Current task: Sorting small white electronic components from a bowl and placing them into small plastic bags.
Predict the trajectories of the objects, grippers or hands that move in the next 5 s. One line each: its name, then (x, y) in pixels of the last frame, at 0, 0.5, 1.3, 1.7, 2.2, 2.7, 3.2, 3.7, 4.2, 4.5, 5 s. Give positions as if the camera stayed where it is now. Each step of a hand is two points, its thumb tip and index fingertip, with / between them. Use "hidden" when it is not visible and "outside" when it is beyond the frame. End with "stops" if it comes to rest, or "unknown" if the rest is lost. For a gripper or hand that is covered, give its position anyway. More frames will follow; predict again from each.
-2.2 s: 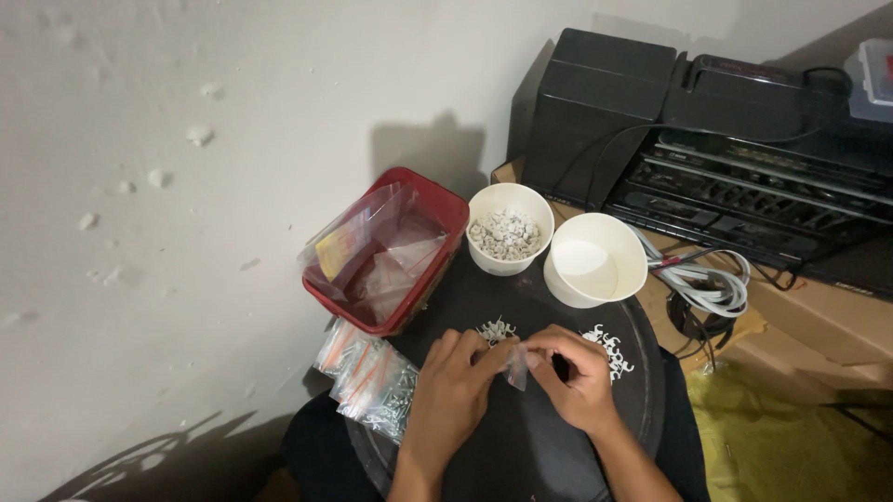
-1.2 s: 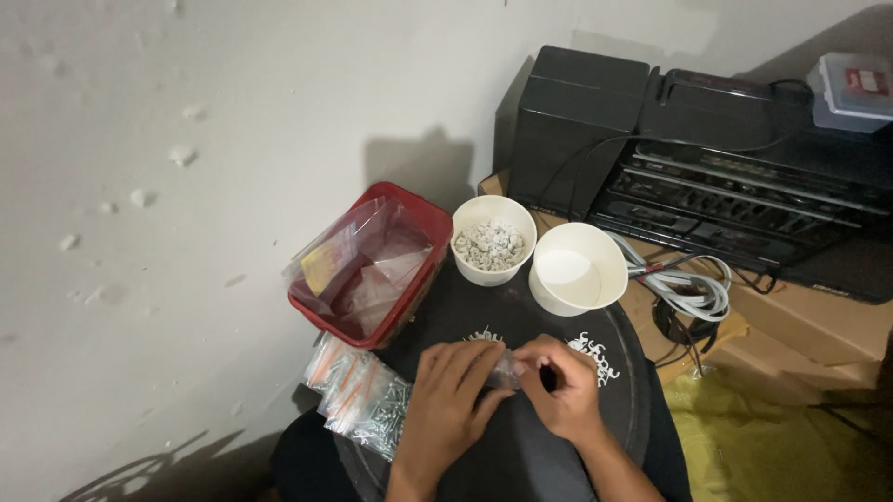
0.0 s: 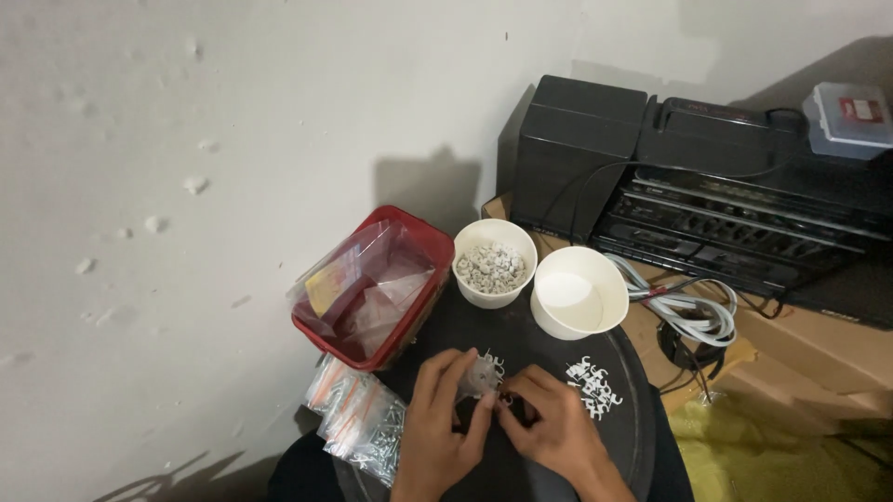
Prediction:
small clear zip bag: (479, 378) (480, 378) (488, 390) (492, 394) (494, 397) (492, 400) (447, 392) (458, 380) (468, 380) (472, 380) (486, 390)
left hand: (486, 395)/(474, 353) (487, 394)/(477, 352) (501, 406)/(493, 364) (505, 412)/(498, 369) (508, 412)/(502, 369) (511, 414)/(503, 371) (458, 410)/(449, 364) (469, 393)/(461, 351) (479, 394)/(467, 351) (486, 394)/(473, 351) (500, 405)/(491, 364)
right hand: (497, 400)/(495, 396) (499, 401)/(498, 407) (535, 379)/(524, 380) (522, 384)/(518, 383) (520, 386)/(512, 382) (517, 390)/(509, 385) (503, 395)/(498, 389) (512, 383)/(502, 380) (502, 400)/(500, 393) (511, 386)/(505, 377) (526, 389)/(514, 380)

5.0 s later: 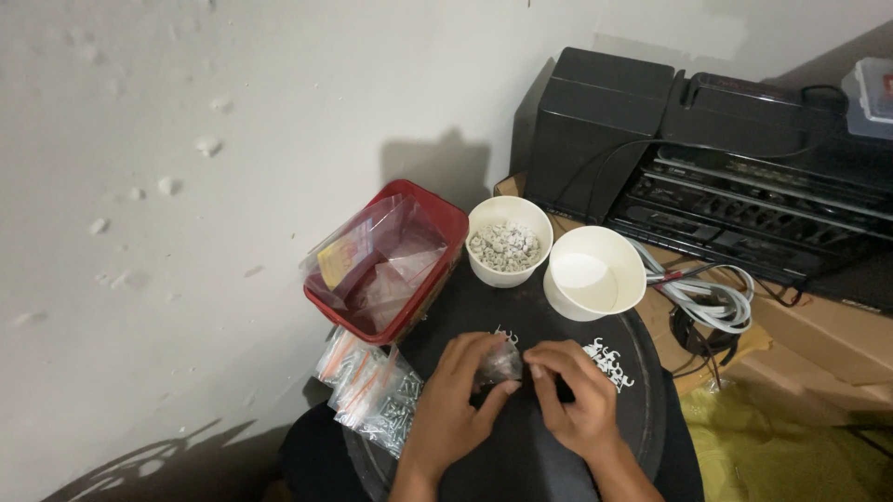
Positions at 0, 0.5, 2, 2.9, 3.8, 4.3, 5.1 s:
small clear zip bag: (500, 365) (458, 347) (469, 353) (497, 366) (464, 354) (486, 362) (441, 346)
left hand: (513, 380)/(505, 340) (465, 360)/(460, 318) (484, 365)/(472, 324) (516, 379)/(507, 340) (477, 359)/(475, 331) (505, 374)/(494, 338) (443, 352)/(449, 317)
right hand: (540, 366)/(528, 356) (513, 365)/(508, 356) (521, 359)/(515, 344) (534, 372)/(523, 366) (514, 349)/(512, 338) (518, 357)/(516, 337) (497, 380)/(494, 372)

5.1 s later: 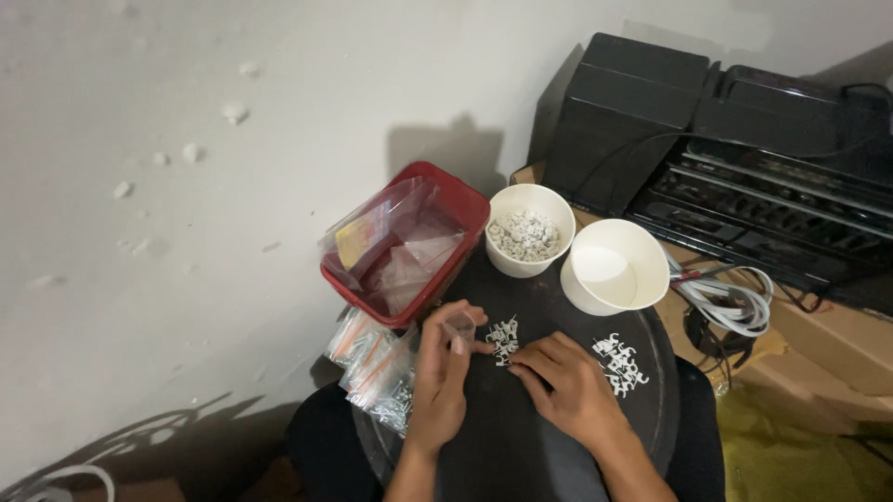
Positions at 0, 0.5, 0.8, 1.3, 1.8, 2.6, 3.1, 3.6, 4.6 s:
small clear zip bag: (458, 332) (508, 352) (512, 355) (453, 340) (463, 342) (508, 354) (459, 336) (480, 335) (483, 336)
small white cable clip: (508, 363) (544, 346) (533, 342) hidden hidden hidden hidden hidden hidden
left hand: (460, 338)/(467, 303) (521, 364)/(519, 329) (528, 371)/(525, 334) (442, 340)/(462, 307) (459, 339)/(479, 312) (529, 368)/(521, 333) (464, 341)/(464, 305) (484, 340)/(487, 309) (487, 343)/(487, 308)
right hand: (510, 369)/(507, 360) (558, 349)/(547, 339) (553, 359)/(540, 345) (516, 360)/(513, 348) (525, 356)/(517, 344) (544, 353)/(527, 349) (510, 364)/(506, 346) (517, 361)/(520, 361) (510, 366)/(501, 349)

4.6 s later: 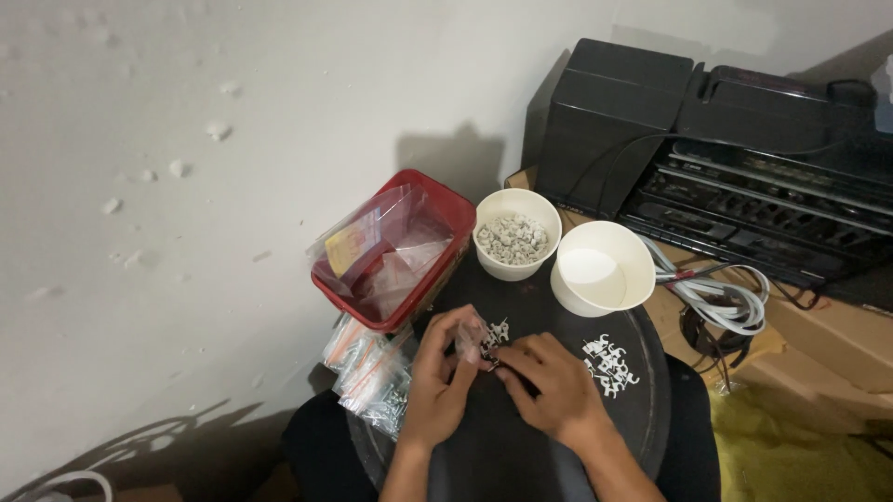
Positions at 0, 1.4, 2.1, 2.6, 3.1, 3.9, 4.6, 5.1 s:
small clear zip bag: (470, 339) (496, 354) (469, 345) (499, 356) (455, 342) (495, 354) (439, 342) (471, 339)
left hand: (473, 346)/(475, 311) (514, 369)/(507, 329) (474, 349)/(480, 316) (514, 369)/(510, 331) (456, 349)/(467, 309) (513, 367)/(506, 328) (435, 357)/(428, 309) (481, 351)/(469, 307)
right hand: (499, 369)/(491, 352) (530, 352)/(514, 346) (501, 364)/(502, 357) (537, 346)/(527, 339) (510, 351)/(499, 328) (541, 348)/(532, 341) (514, 352)/(512, 346) (518, 349)/(519, 353)

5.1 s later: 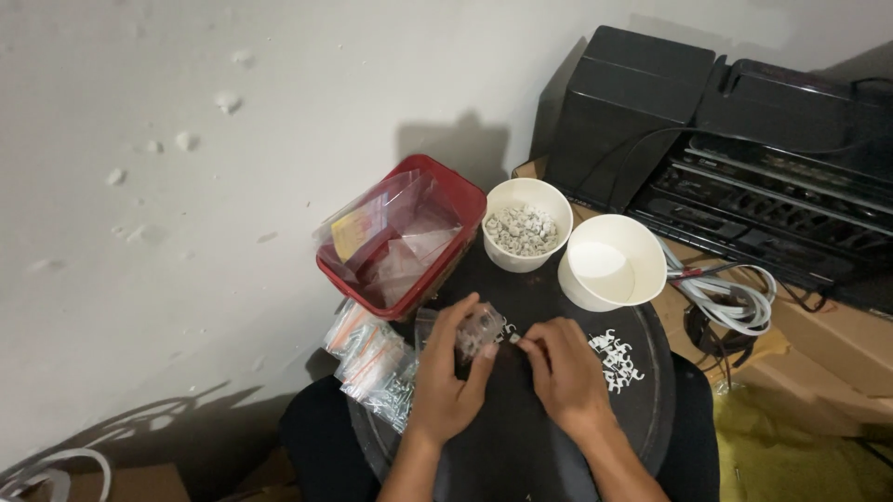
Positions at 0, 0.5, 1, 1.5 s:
small clear zip bag: (479, 330) (498, 346) (481, 331) (497, 344)
small white cable clip: hidden hidden (512, 338) (536, 336)
left hand: (488, 343)/(478, 297) (514, 358)/(505, 315) (486, 342)/(482, 305) (513, 356)/(504, 320)
right hand: (523, 342)/(524, 346) (545, 348)/(532, 329) (521, 343)/(516, 337) (551, 338)/(546, 330)

